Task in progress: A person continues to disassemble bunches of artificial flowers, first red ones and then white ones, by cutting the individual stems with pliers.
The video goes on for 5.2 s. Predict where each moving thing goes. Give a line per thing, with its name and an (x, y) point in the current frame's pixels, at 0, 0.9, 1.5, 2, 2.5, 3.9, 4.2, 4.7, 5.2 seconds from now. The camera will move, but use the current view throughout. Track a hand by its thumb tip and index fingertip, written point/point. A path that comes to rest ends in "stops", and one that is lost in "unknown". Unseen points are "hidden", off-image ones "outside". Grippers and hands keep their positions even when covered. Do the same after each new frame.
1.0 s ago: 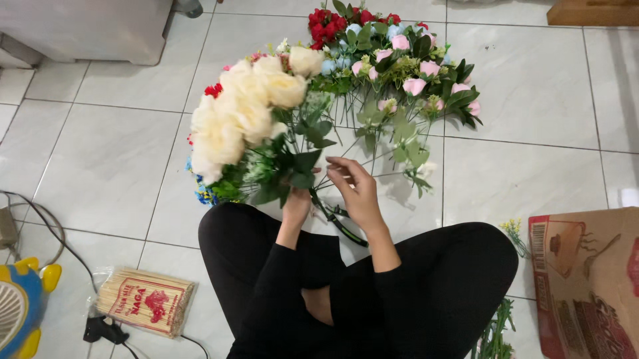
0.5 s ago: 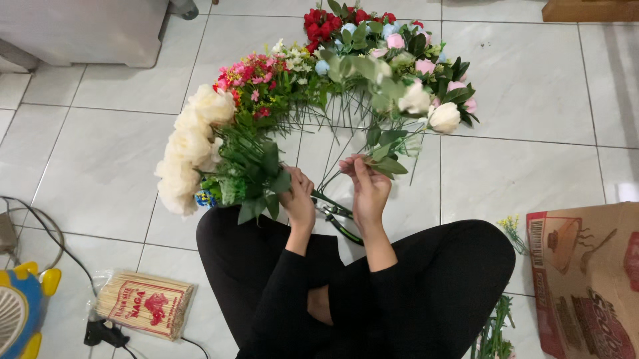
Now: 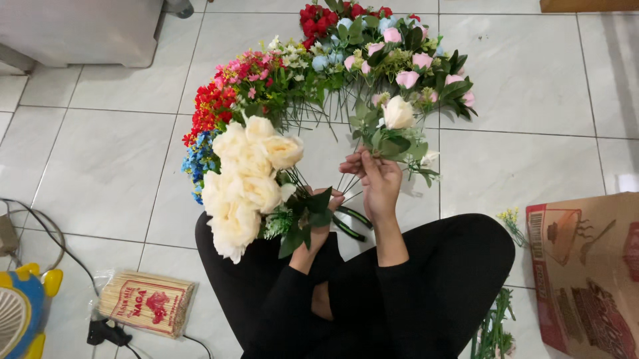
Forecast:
bunch of cream and white artificial roses: (262, 189) (216, 166) (217, 158) (197, 137) (231, 99) (280, 109) (256, 104) (275, 119) (274, 121)
green and black pliers: (349, 221) (349, 221) (322, 207) (306, 193) (293, 173) (296, 182) (300, 194) stops
green leafy sprig on wire stem: hidden hidden hidden hidden hidden (387, 207) (382, 199) (405, 200) (404, 178)
white rosebud stem with leaves: hidden hidden hidden hidden (409, 170) (402, 129) stops
left hand: (345, 199)/(342, 201) (285, 175)/(293, 183) (273, 150)/(276, 156) (258, 147)/(260, 144) (255, 135)/(277, 147) (293, 153)/(300, 157) (275, 137)/(279, 159) (302, 158)/(300, 161) (284, 159)/(281, 162)
right hand: (368, 157)/(360, 155) (404, 153)/(395, 153) (323, 230)/(341, 199) (329, 218)/(345, 204) (332, 206)/(338, 187) (326, 215)/(328, 203) (327, 229)/(330, 213) (317, 226)/(323, 210) (317, 226)/(326, 212)

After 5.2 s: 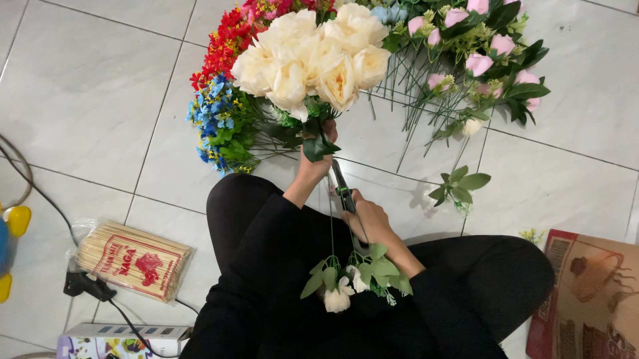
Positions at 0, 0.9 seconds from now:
green leafy sprig on wire stem: (455, 186) (456, 161)
left hand: (315, 131)/(312, 134) (337, 142)/(335, 134)
right hand: (345, 219)/(353, 202) (340, 210)/(342, 209)

